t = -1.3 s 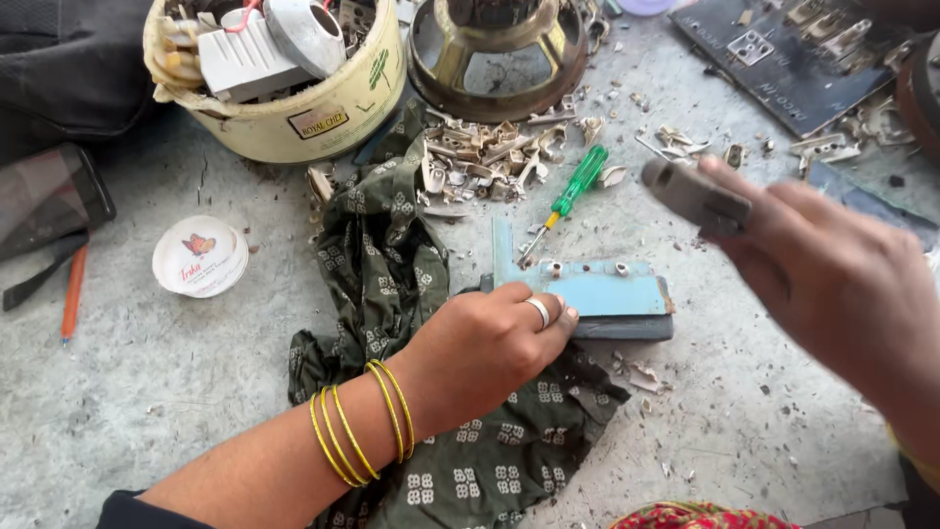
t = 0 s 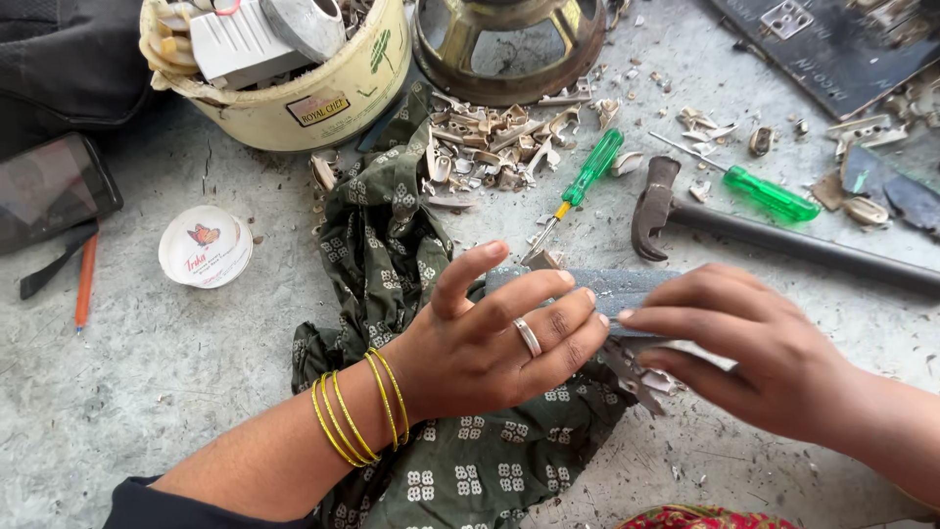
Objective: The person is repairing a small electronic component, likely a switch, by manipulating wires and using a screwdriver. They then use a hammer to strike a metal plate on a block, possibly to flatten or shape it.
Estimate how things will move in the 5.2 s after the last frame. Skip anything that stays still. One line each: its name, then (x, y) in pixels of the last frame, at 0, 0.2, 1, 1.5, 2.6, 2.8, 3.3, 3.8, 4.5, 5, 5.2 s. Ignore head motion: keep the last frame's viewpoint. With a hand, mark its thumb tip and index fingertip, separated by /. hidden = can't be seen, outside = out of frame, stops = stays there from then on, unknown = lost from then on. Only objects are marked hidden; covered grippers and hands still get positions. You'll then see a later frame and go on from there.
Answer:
light blue L-shaped plate: (602, 338) (605, 340) (608, 342) (613, 344) (609, 349) (611, 350) (609, 351) (608, 349) (607, 351) (606, 358) (617, 352)
left hand: (564, 340)/(588, 329) (576, 351)/(608, 335) (584, 349)/(614, 343) (585, 350)/(616, 343) (583, 354)/(622, 345) (583, 355)/(623, 346) (582, 355)/(623, 348) (582, 357)/(621, 349) (576, 361)/(621, 355) (579, 368)/(612, 360) (584, 358)/(628, 351)
right hand: (654, 360)/(640, 318) (636, 361)/(627, 333) (645, 351)/(629, 335) (644, 350)/(633, 339) (636, 353)/(628, 342) (643, 355)/(631, 340) (640, 355)/(629, 340) (639, 358)/(628, 341) (636, 362)/(627, 341) (638, 375)/(633, 354) (652, 365)/(649, 343)

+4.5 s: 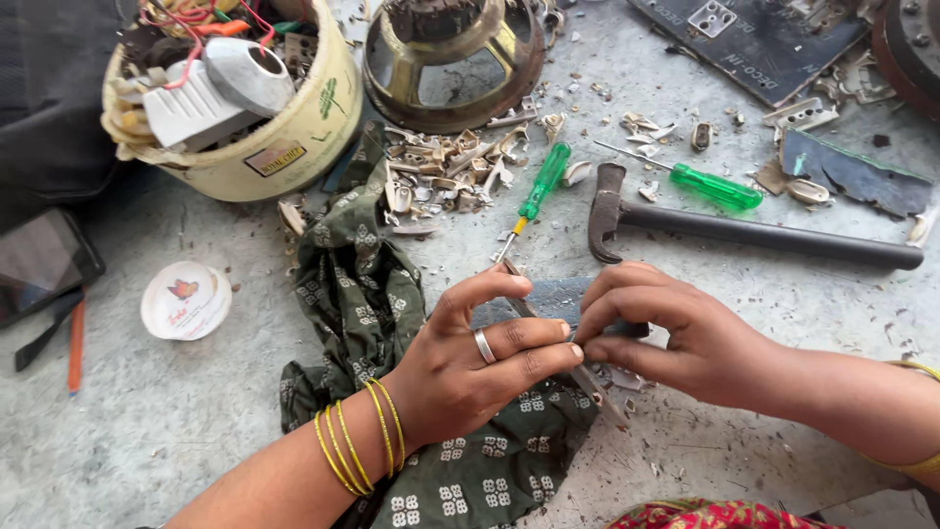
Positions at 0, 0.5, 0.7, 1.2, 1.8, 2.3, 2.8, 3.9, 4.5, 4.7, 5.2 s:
light blue L-shaped plate: (564, 353) (592, 363) (597, 359) (586, 352) (579, 355) (584, 356) (593, 349) (588, 358) (638, 357) (617, 346) (600, 310)
left hand: (535, 366)/(573, 355) (542, 373)/(568, 361) (545, 363)/(581, 350) (542, 361)/(569, 348) (516, 361)/(535, 350) (533, 359)/(545, 355) (538, 366)/(571, 358) (546, 369)/(568, 350) (563, 344)/(577, 326) (562, 349)/(591, 322) (526, 217)/(514, 198)
right hand: (594, 360)/(583, 341) (595, 372)/(589, 353) (609, 361)/(605, 340) (596, 350)/(590, 334) (600, 367)/(590, 351) (593, 370)/(594, 356) (593, 364)/(591, 349) (601, 415)/(586, 345) (613, 360)/(592, 324) (605, 349)/(584, 299) (628, 307)/(588, 271)

